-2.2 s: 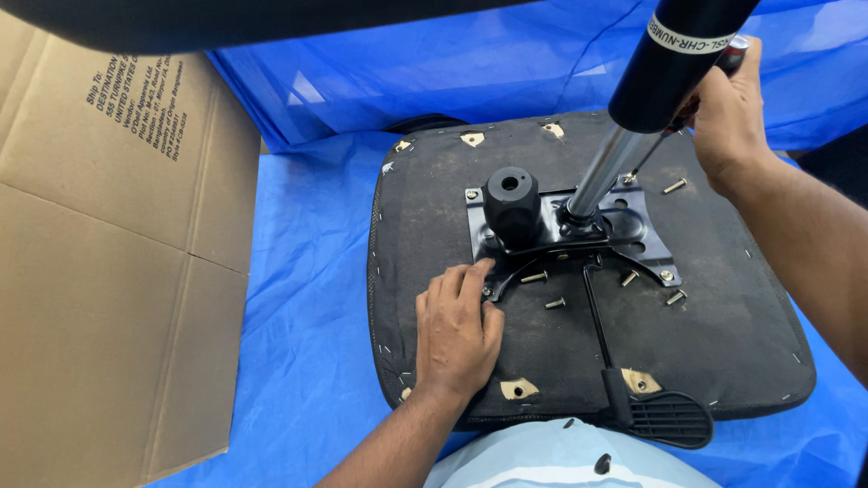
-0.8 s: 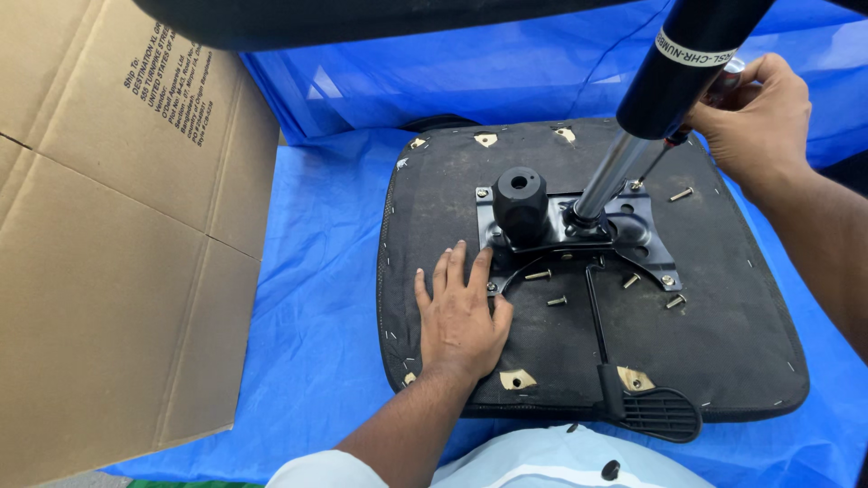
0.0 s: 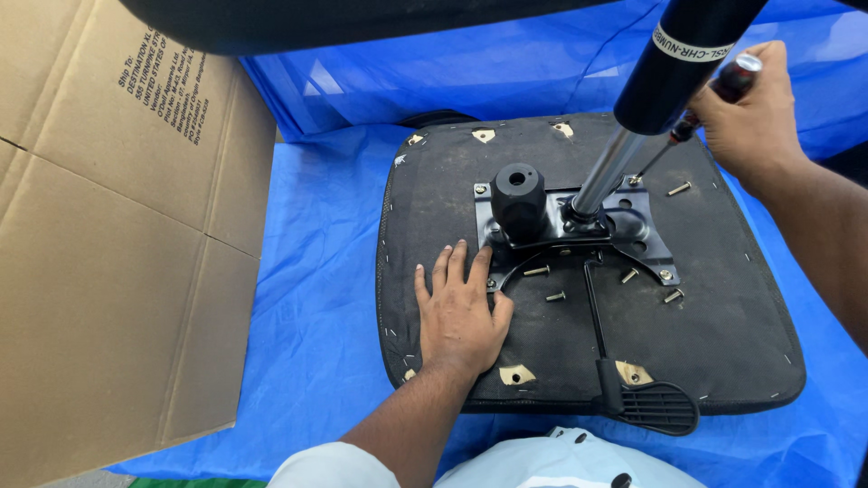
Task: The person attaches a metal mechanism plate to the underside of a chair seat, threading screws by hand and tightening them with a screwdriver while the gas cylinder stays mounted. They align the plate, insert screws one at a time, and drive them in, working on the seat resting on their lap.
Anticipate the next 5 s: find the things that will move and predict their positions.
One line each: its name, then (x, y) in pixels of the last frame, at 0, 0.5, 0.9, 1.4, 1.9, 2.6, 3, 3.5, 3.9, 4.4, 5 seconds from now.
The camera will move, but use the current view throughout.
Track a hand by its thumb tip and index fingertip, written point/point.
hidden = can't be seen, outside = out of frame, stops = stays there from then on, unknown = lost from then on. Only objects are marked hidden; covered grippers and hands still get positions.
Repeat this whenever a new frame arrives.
black and red screwdriver: (697, 117) (690, 112) (696, 118) (685, 115) (695, 119) (678, 118) (687, 115) stops
right hand: (683, 83)/(727, 72) (695, 84)/(706, 75) (700, 84)/(731, 67) (687, 85)/(719, 83) (674, 87)/(700, 84) (673, 86)/(699, 73) (696, 68)/(718, 61) (683, 74)/(728, 76) (712, 78)/(710, 68) (689, 71)/(732, 66) (708, 79)/(717, 75)

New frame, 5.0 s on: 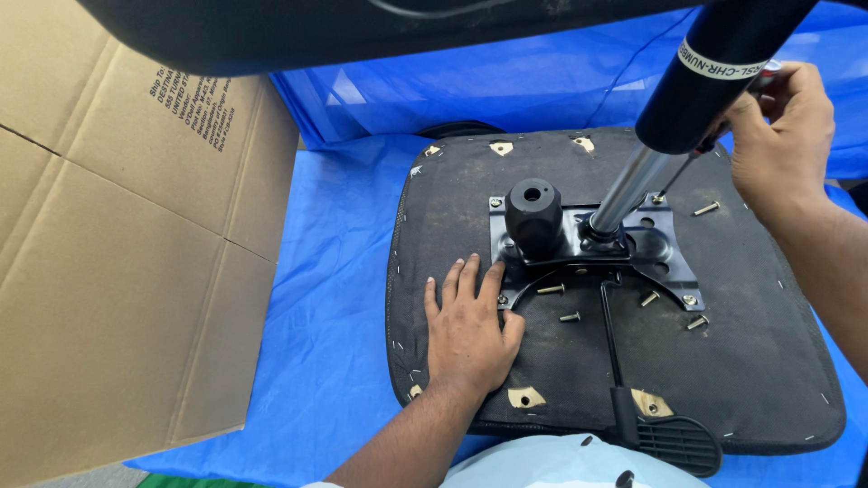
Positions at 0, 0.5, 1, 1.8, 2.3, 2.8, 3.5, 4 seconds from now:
black and red screwdriver: (716, 131) (704, 143) (696, 146) (706, 134) (707, 139) (696, 142) (680, 150) (689, 150)
right hand: (738, 98)/(747, 95) (693, 81)/(724, 55) (694, 100)/(710, 82) (724, 84)/(709, 78) (695, 87)/(748, 62) (686, 87)/(715, 67) (674, 107)/(698, 82) (713, 89)/(714, 78)

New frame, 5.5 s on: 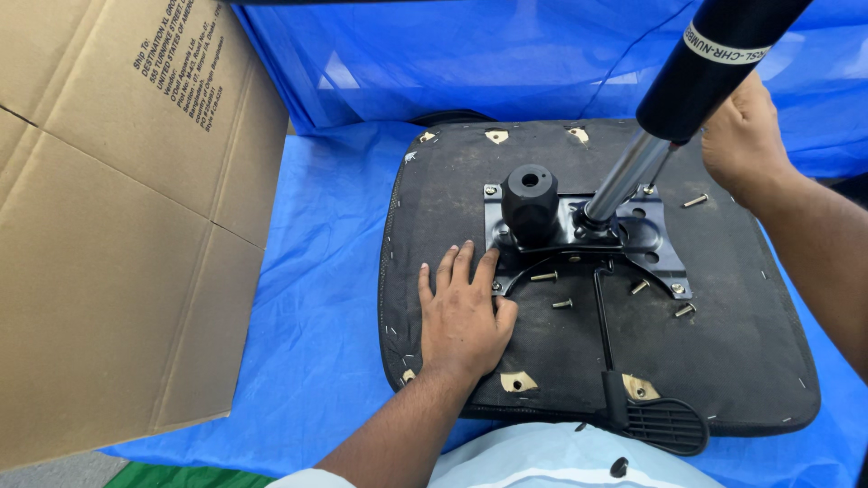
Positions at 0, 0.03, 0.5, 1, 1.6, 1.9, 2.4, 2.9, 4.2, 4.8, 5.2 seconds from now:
black and red screwdriver: (681, 141) (680, 141) (700, 133) (704, 126) (695, 133) (704, 131) (690, 133) (732, 118) (673, 227) (486, 307) (467, 324)
silver screw: hidden hidden hidden hidden hidden hidden hidden hidden (395, 327) (400, 368) (405, 383)
left hand: (497, 303)/(485, 251) (497, 303)/(485, 251) (498, 302)/(485, 250) (497, 301)/(485, 249) (497, 300)/(485, 249) (498, 300)/(487, 248) (499, 299)/(486, 249) (500, 299)/(487, 248) (394, 340)/(404, 317) (400, 375)/(398, 361) (400, 387)/(402, 371)
right hand: (694, 85)/(688, 90) (690, 89)/(689, 89) (702, 72)/(729, 57) (693, 83)/(736, 67) (695, 83)/(744, 77) (738, 65)/(732, 61) (685, 92)/(723, 69) (711, 73)/(714, 80) (645, 198)/(631, 211) (444, 289)/(466, 315) (417, 314)/(447, 339)

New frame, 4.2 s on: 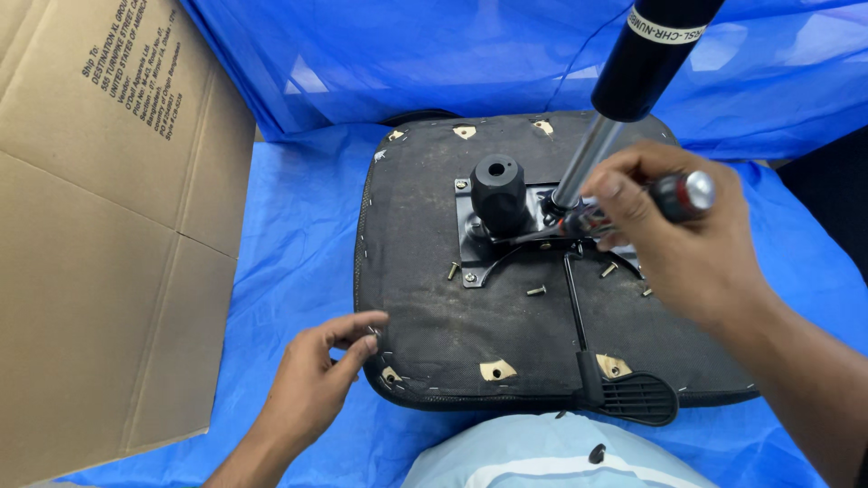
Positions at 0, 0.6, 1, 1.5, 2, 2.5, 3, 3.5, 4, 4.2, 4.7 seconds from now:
black and red screwdriver: (624, 207) (455, 296) (438, 314) (410, 345) (390, 353) (386, 355) (373, 349) (352, 337) (341, 351) (335, 341) (340, 344)
silver screw: (373, 329) (380, 370) (386, 385) (377, 382) (374, 387) (378, 388) hidden hidden hidden hidden (382, 381)
left hand: (373, 342)/(382, 319) (381, 376)/(378, 363) (381, 389)/(383, 373) (374, 392)/(373, 379) (373, 396)/(373, 380) (374, 397)/(375, 379) (378, 401)/(362, 357) (362, 376)/(355, 358) (356, 381)/(337, 354) (353, 357)/(305, 351) (338, 365)/(320, 337)
right hand: (596, 181)/(587, 197) (413, 280)/(437, 306) (387, 306)/(420, 331) (360, 336)/(395, 364) (333, 351)/(376, 372) (330, 354)/(374, 377) (297, 374)/(354, 378) (362, 380)/(352, 314) (366, 395)/(365, 385) (366, 392)/(383, 387) (385, 396)/(392, 385)

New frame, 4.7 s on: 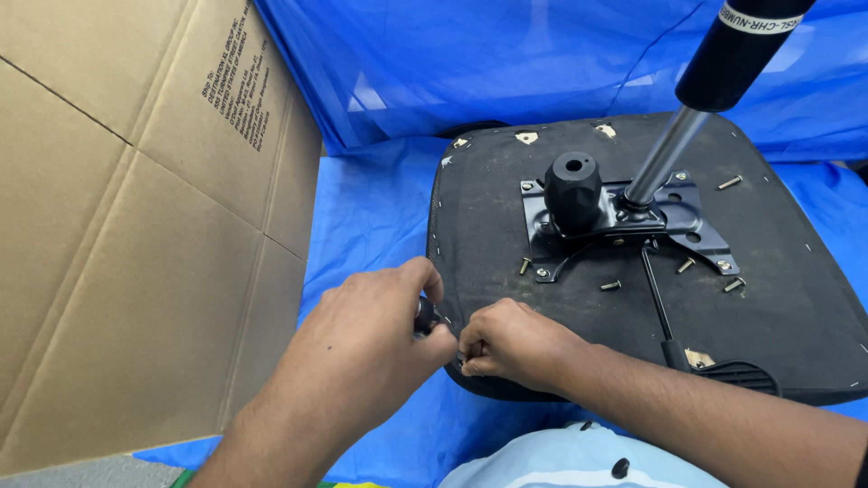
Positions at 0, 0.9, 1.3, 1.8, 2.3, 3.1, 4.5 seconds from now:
left hand: (444, 324)/(422, 301) (447, 328)/(432, 289) (457, 321)/(437, 286) (456, 332)/(434, 291) (463, 322)/(424, 308) (490, 324)/(457, 279) (468, 338)/(442, 303)

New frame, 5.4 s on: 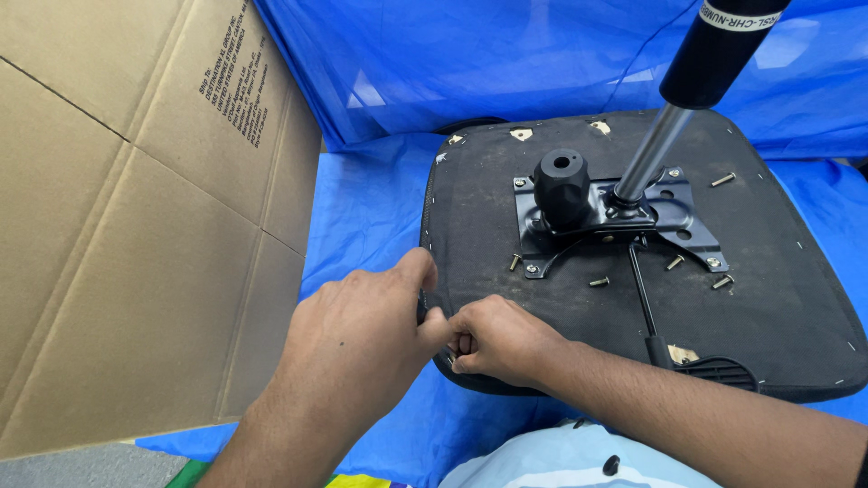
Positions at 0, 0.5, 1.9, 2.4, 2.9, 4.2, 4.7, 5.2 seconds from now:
black and red screwdriver: (426, 310) (432, 323) (429, 317) (426, 320) (424, 317) (424, 310) (434, 333) (433, 318)
left hand: (446, 323)/(415, 299) (455, 342)/(437, 296) (444, 342)/(425, 317) (435, 344)/(426, 308) (443, 337)/(413, 302) (446, 319)/(411, 291) (434, 311)/(404, 288) (441, 315)/(416, 317)

